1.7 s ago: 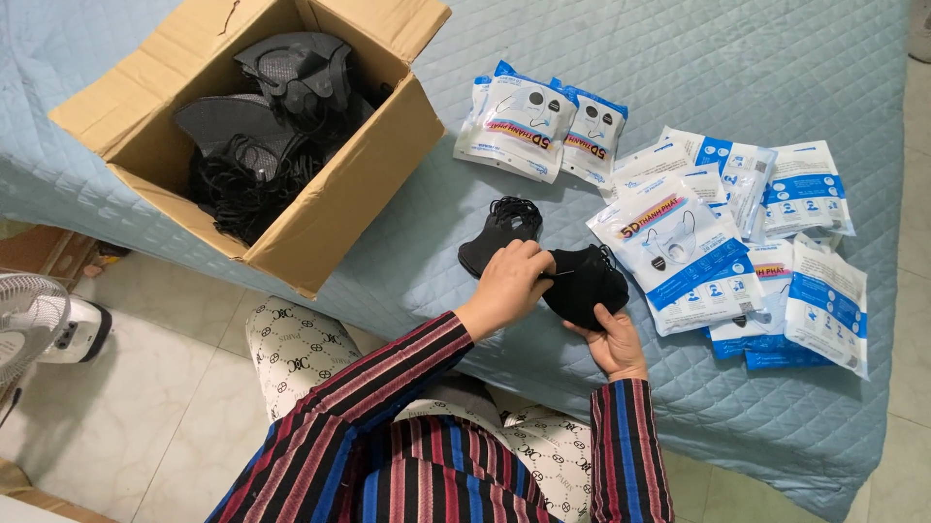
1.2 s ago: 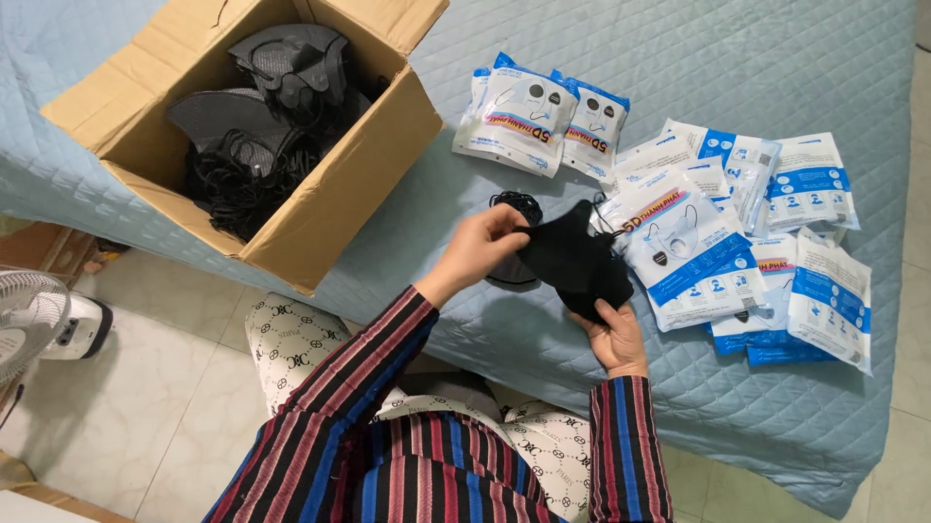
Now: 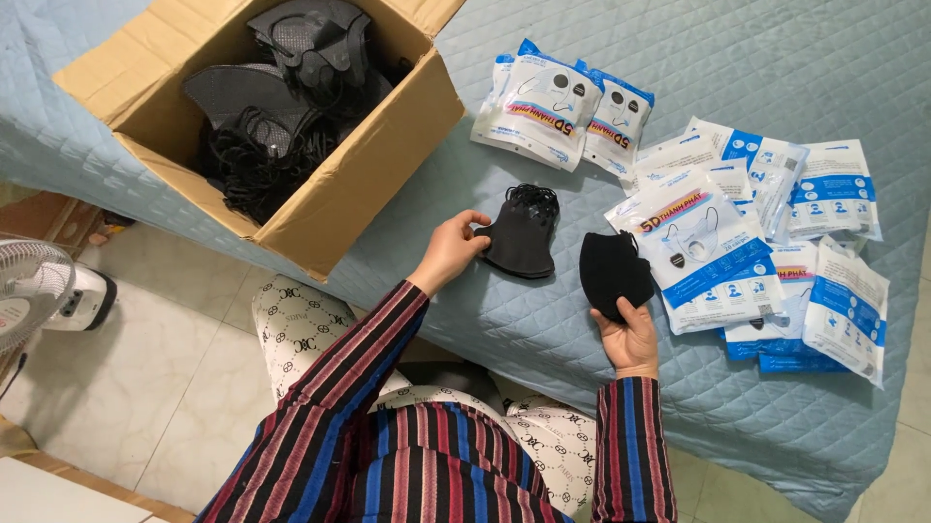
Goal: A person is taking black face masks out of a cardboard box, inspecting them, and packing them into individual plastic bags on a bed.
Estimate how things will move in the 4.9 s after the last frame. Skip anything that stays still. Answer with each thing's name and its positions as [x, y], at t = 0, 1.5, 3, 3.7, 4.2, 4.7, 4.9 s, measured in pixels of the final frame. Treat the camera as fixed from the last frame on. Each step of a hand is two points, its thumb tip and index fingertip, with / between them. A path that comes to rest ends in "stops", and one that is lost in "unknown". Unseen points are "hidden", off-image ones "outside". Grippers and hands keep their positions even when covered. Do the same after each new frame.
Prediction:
black face mask: hidden [593, 272] [532, 231] hidden hidden hidden hidden
black face mask: hidden hidden [610, 274] [600, 261] [557, 195] [524, 232] [531, 234]
left hand: [485, 246]/[487, 226] [553, 260]/[555, 255] [539, 243]/[541, 219] [553, 240]/[553, 227] [503, 191]/[503, 181] [484, 238]/[484, 219] [486, 237]/[474, 211]

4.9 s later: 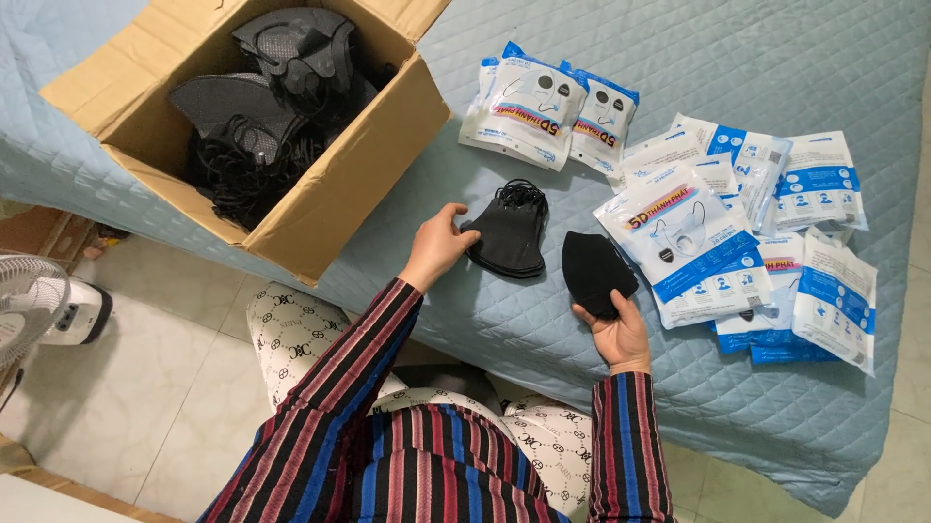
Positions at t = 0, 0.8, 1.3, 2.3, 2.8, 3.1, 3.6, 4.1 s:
black face mask: hidden [607, 270] [567, 178] [522, 244] [522, 244] [522, 244] hidden hidden
black face mask: hidden hidden hidden hidden [598, 276] [581, 204] [518, 210] [503, 230]
left hand: [475, 238]/[463, 213] [567, 237]/[563, 227] [503, 173]/[498, 171] [519, 237]/[520, 219] [572, 265]/[569, 243] [539, 192]/[538, 185] [482, 208]/[481, 197] [471, 232]/[463, 210]
right hand: [617, 291]/[614, 283] [606, 294]/[604, 277] [609, 295]/[609, 282] [607, 293]/[605, 283] [599, 297]/[601, 277] [604, 294]/[605, 276] [622, 284]/[607, 270] [611, 291]/[606, 274]

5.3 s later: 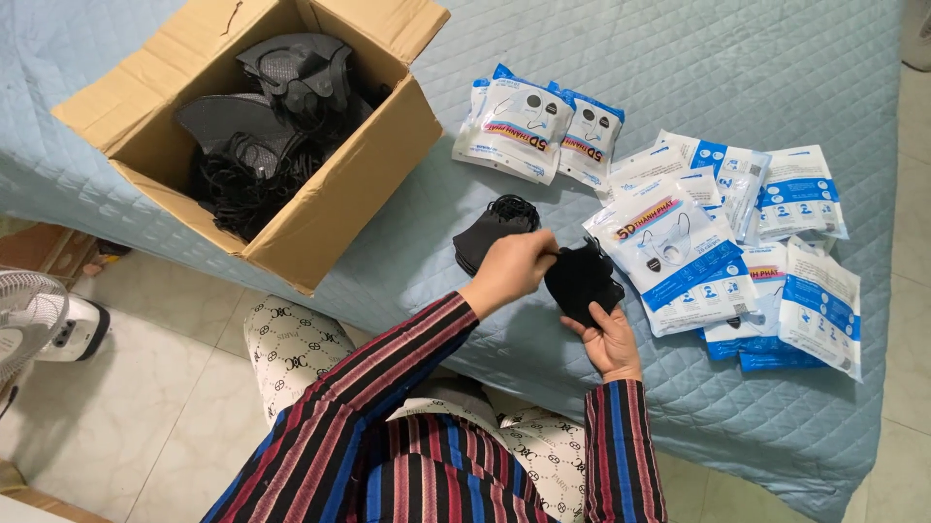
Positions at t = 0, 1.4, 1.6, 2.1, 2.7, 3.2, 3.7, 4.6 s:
black face mask: [580, 278] [493, 245] [491, 239] [491, 239] [491, 239] hidden hidden hidden
black face mask: hidden hidden hidden [584, 282] [559, 197] [493, 240] stops
left hand: [550, 258]/[553, 253] [481, 240]/[477, 222] [533, 253]/[536, 235] [557, 270]/[556, 261] [511, 191]/[513, 178] [457, 243]/[457, 231] [461, 236]/[457, 220] [551, 258]/[546, 244]

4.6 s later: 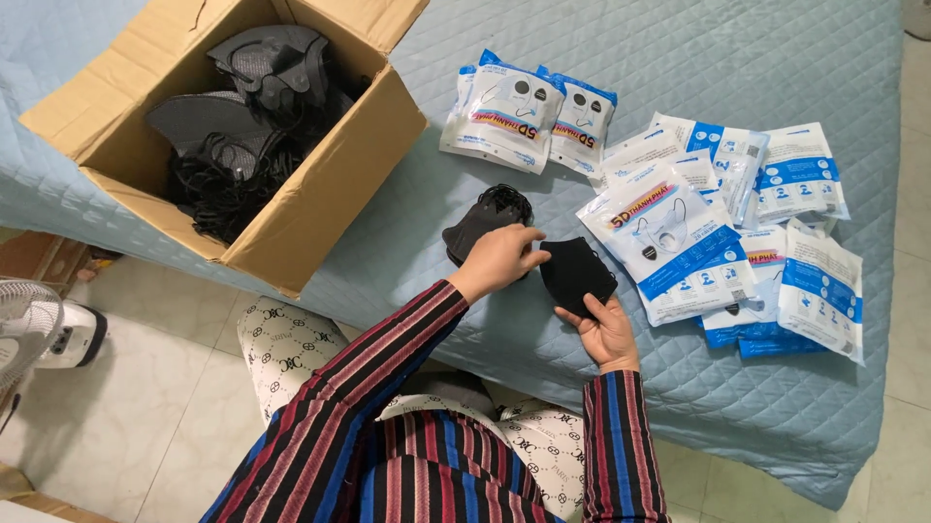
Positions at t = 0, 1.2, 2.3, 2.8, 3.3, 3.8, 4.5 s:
black face mask: [576, 273] [500, 190] [482, 243] [482, 243] [482, 243] hidden hidden
black face mask: hidden [580, 277] [574, 285] [551, 306] [559, 233] [488, 233] [485, 233]
left hand: [545, 251]/[540, 236] [467, 187]/[465, 180] [550, 268]/[543, 251] [528, 292]/[531, 284] [516, 218]/[531, 201] [460, 231]/[452, 206] [426, 223]/[428, 227]
right hand: [590, 296]/[589, 275] [601, 289]/[592, 274] [589, 296]/[584, 276] [593, 293]/[583, 269] [600, 289]/[583, 266] [597, 285]/[578, 259] [594, 283]/[586, 258]

